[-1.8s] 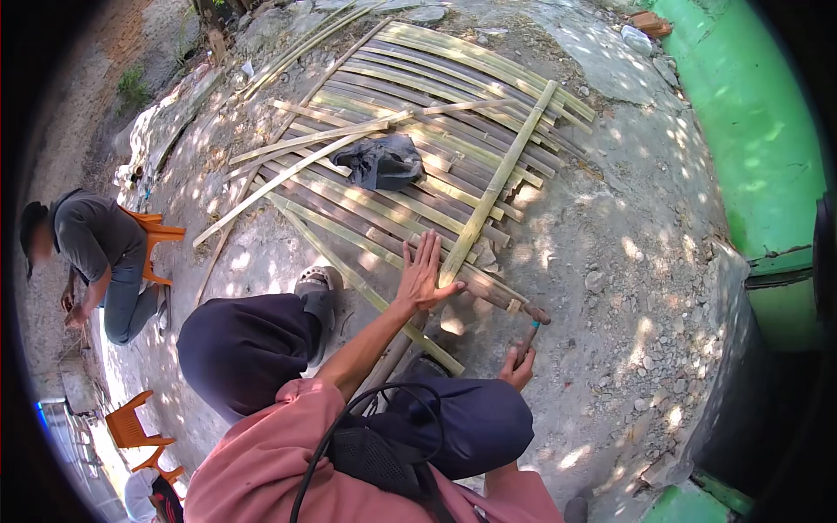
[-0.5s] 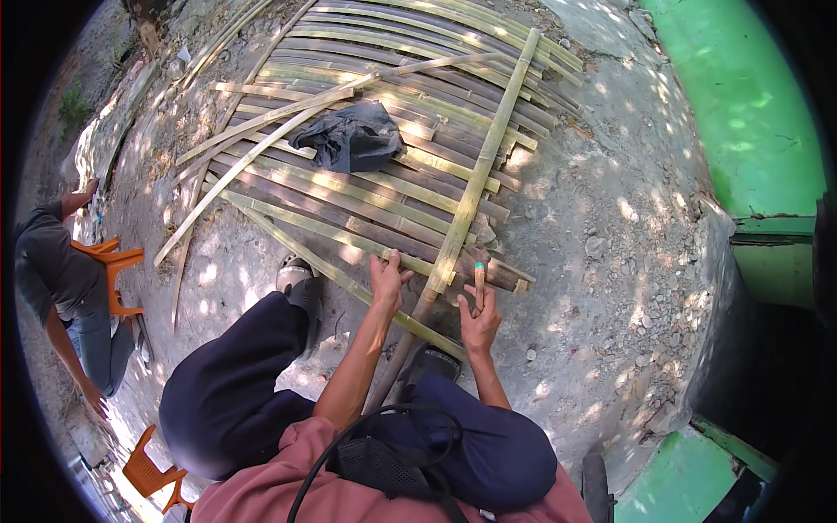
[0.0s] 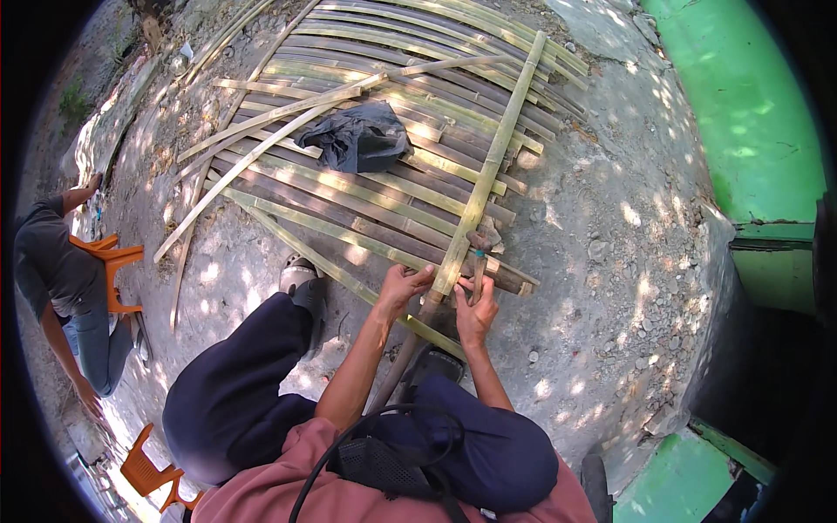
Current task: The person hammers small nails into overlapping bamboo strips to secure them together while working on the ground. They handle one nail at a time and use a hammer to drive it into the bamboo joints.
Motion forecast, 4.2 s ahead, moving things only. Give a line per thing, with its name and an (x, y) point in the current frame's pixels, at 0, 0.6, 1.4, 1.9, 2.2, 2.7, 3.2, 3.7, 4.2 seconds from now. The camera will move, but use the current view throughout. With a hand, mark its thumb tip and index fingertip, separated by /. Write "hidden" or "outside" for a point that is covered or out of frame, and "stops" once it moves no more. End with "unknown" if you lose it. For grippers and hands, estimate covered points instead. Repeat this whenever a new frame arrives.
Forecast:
hammer with teal-banded handle: (479, 272) (473, 272) (475, 275) (473, 273) (473, 271) (473, 277) (492, 318) (490, 285) (473, 319)
long pale green bamboo strip: (336, 231) (334, 231) (329, 227) (318, 225) (320, 222) (334, 233) (334, 233) (334, 233) (348, 255)
left hand: (431, 266)/(432, 270) (432, 266)/(432, 266) (428, 254)/(435, 260) (359, 232)/(348, 232) (322, 219)/(303, 223) (283, 234)/(274, 240) (300, 241)/(301, 247) (310, 255)/(312, 260) (319, 235)/(323, 238)
right hand: (458, 288)/(472, 281) (457, 288)/(470, 282) (459, 286)/(470, 280) (457, 283)/(469, 279) (458, 284)/(468, 277) (460, 289)/(470, 281) (477, 334)/(491, 328) (474, 293)/(485, 290) (461, 348)/(474, 337)

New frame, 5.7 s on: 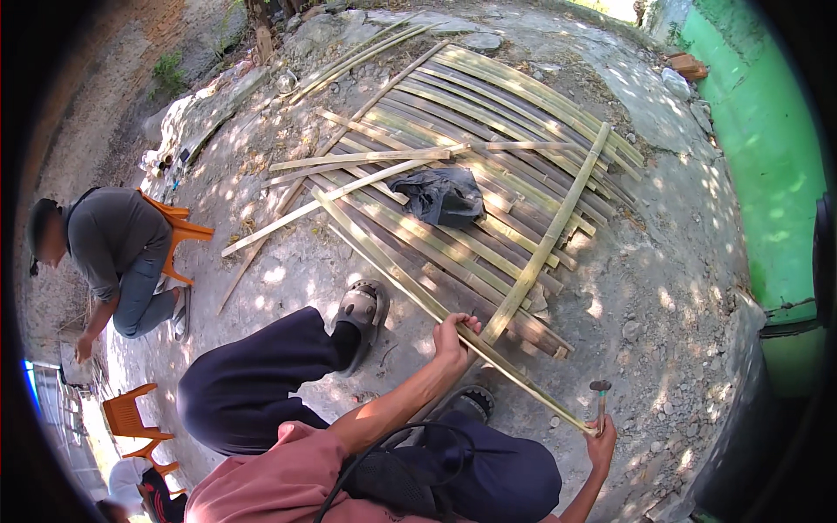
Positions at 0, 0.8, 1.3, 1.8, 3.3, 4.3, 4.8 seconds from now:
hammer with teal-banded handle: (602, 409) (585, 387) (580, 387) (606, 392) (545, 327) (539, 335) (527, 350)
long pale green bamboo strip: (416, 289) (375, 111) (391, 141) stops
long yellow-green bamboo strip: (412, 297) (366, 117) (382, 152) stops
small metal nail: hidden hidden hidden hidden hidden (505, 222) (492, 252)
left hand: (460, 314)/(462, 315) (352, 122)/(363, 122) (419, 183)/(419, 183) (459, 211)/(458, 206) (408, 199)/(408, 196) (510, 222)/(512, 223) (500, 255)/(500, 254)
right hand: (585, 428)/(595, 423) (579, 400)/(589, 387) (566, 396)/(571, 389) (591, 397)/(596, 392) (541, 341)/(550, 341) (524, 347)/(537, 349) (511, 360)/(522, 360)

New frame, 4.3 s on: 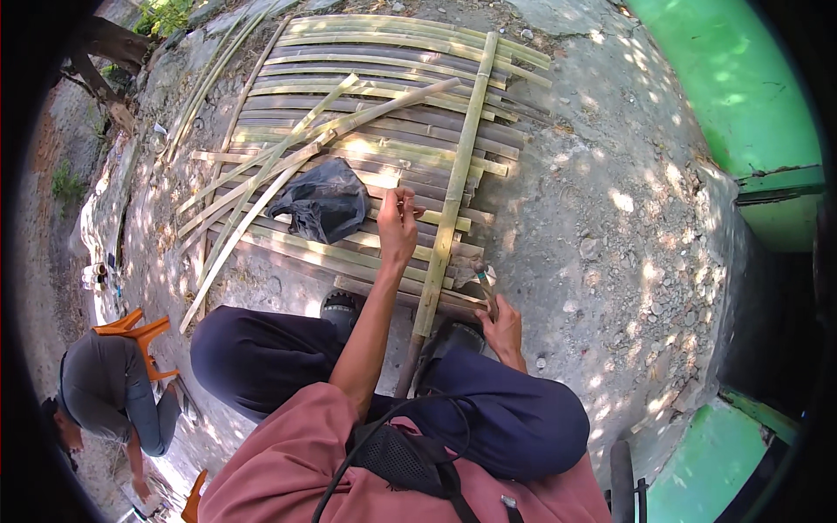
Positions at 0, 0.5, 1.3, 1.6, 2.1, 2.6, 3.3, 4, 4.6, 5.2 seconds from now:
hammer with teal-banded handle: (488, 293) (481, 313) (476, 252) (481, 254) (515, 252) (509, 266) (465, 250) (447, 251) (460, 252) (471, 248)
small metal nail: (402, 199) (403, 232) (443, 268) (445, 271) (480, 269) (478, 282) (453, 270) stops
left hand: (408, 197)/(410, 196) (414, 231)/(413, 230) (438, 267)/(433, 260) (438, 268)/(431, 266) (400, 309)/(391, 311) (424, 304)/(403, 307) (427, 288)/(422, 278) (445, 273)/(445, 261) (447, 268)/(447, 263) (450, 268)/(447, 264)
right hand: (476, 312)/(491, 308) (469, 329)/(479, 325) (451, 268)/(465, 269) (448, 273)/(465, 269) (482, 268)/(500, 267) (483, 283)/(498, 279) (454, 270)/(468, 264) (448, 269)/(460, 263) (447, 268)/(461, 266) (452, 266)/(466, 266)

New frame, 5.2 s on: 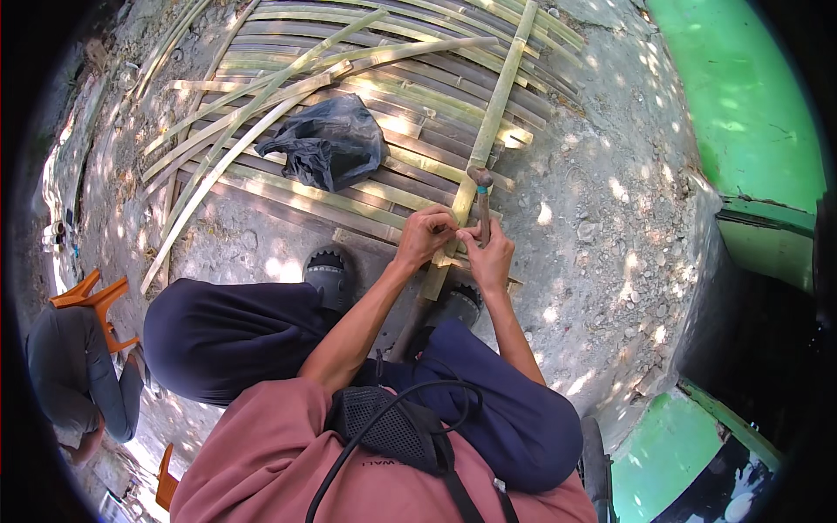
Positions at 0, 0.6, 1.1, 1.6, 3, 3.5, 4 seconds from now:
hammer with teal-banded handle: (484, 213) (483, 270) (475, 261) (488, 272) (482, 264) (494, 277) (469, 260)
left hand: (455, 231)/(452, 227) (457, 234)/(450, 229) (451, 233)/(446, 229) (455, 233)/(449, 227) (461, 264)/(429, 210) stops
right hand: (461, 230)/(476, 231) (483, 283)/(485, 271) (475, 279)/(478, 266) (479, 283)/(482, 270) (479, 282)/(482, 267) (480, 282)/(485, 272) (473, 279)/(479, 267)

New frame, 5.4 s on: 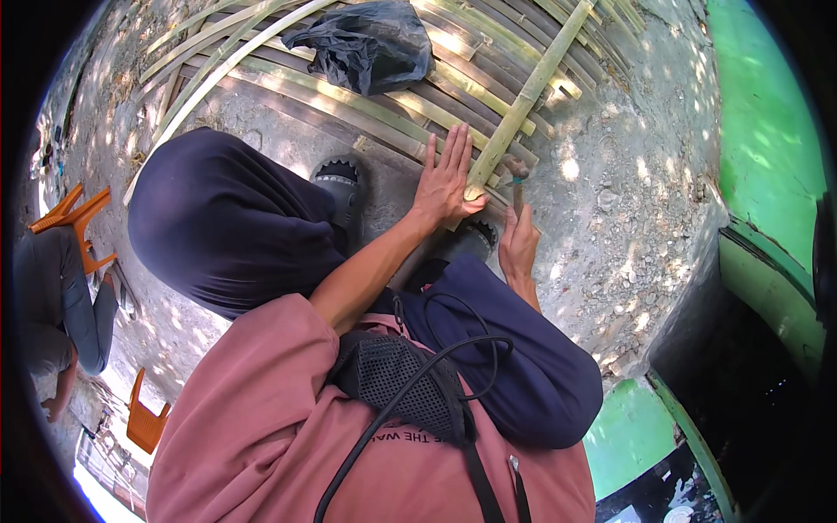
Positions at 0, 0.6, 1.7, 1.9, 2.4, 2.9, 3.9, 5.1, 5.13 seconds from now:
hammer with teal-banded handle: (518, 197) (521, 224) (533, 222) (520, 214) (518, 188) (524, 181) (532, 184) (519, 175) (520, 174)
right hand: (511, 210)/(514, 210) (520, 230)/(526, 220) (525, 207)/(528, 201) (523, 214)/(526, 207) (523, 204)/(525, 195) (526, 190)/(527, 188) (534, 198)/(536, 199) (532, 176)/(540, 178) (530, 183)/(539, 185)

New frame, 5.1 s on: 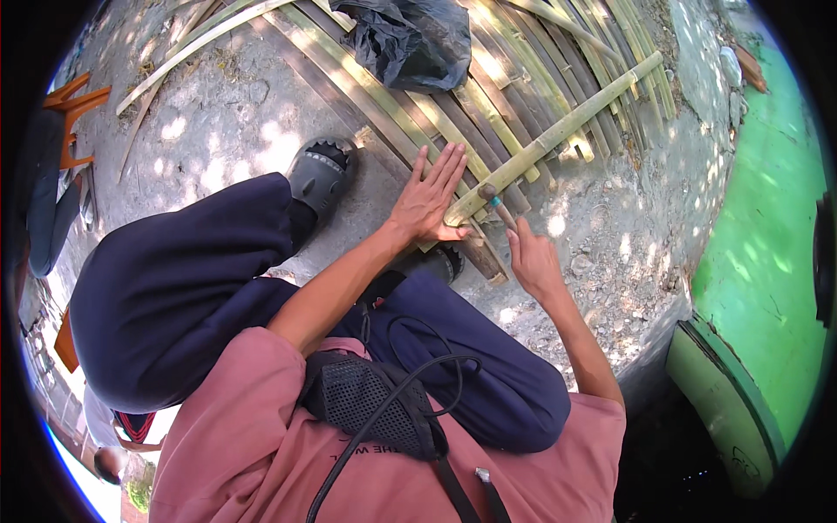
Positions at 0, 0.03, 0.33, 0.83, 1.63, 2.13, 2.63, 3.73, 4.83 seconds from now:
hammer with teal-banded handle: (505, 214) (506, 213) (516, 208) (496, 236) (506, 226) (493, 230) (510, 228) (514, 287) (508, 301)
right hand: (518, 219)/(524, 223) (513, 225)/(521, 229) (510, 232)/(515, 236) (499, 247)/(504, 250) (501, 238)/(505, 239) (487, 240)/(495, 241) (508, 235)/(513, 237) (508, 291)/(494, 294) (497, 304)/(483, 307)

